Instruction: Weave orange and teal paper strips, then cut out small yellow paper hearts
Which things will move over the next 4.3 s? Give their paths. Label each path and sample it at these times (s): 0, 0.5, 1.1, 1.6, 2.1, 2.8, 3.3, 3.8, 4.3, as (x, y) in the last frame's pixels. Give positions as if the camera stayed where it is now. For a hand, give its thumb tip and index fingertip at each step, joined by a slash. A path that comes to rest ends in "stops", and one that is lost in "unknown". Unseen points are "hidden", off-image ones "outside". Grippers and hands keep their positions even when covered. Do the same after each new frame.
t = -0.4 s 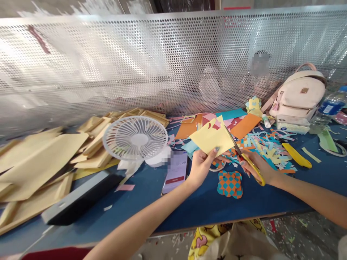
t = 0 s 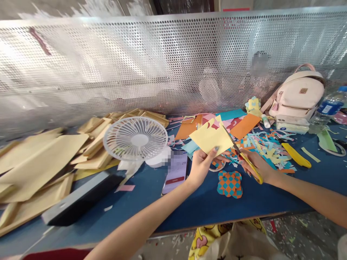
pale yellow paper square with cutouts: (212, 137) (212, 137) (213, 138) (214, 138) (217, 141) stops
left hand: (220, 147)/(225, 151) (222, 148)/(226, 155) (222, 148)/(226, 155) (221, 147)/(225, 155) (225, 151)/(230, 161) (225, 152)/(230, 162) (225, 152)/(230, 159) stops

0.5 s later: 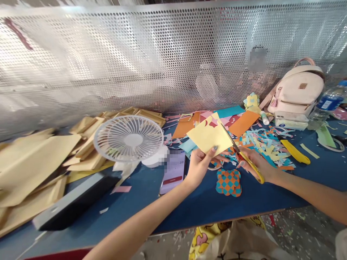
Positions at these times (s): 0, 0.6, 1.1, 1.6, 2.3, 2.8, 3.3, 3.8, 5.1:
pale yellow paper square with cutouts: (210, 136) (211, 137) (211, 136) (215, 140) (215, 140) (215, 140) (215, 140) (215, 140) (214, 138)
left hand: (220, 147)/(224, 153) (219, 147)/(225, 154) (219, 146)/(223, 153) (223, 150)/(229, 160) (223, 150)/(228, 160) (223, 150)/(228, 157) (221, 149)/(227, 155) (222, 150)/(227, 156) (220, 147)/(224, 153)
right hand: (234, 162)/(239, 163) (232, 161)/(239, 163) (233, 159)/(238, 162) (236, 160)/(231, 160) (234, 161)/(230, 160) (233, 158)/(232, 160) (232, 158)/(238, 162) (232, 158)/(239, 162) unknown

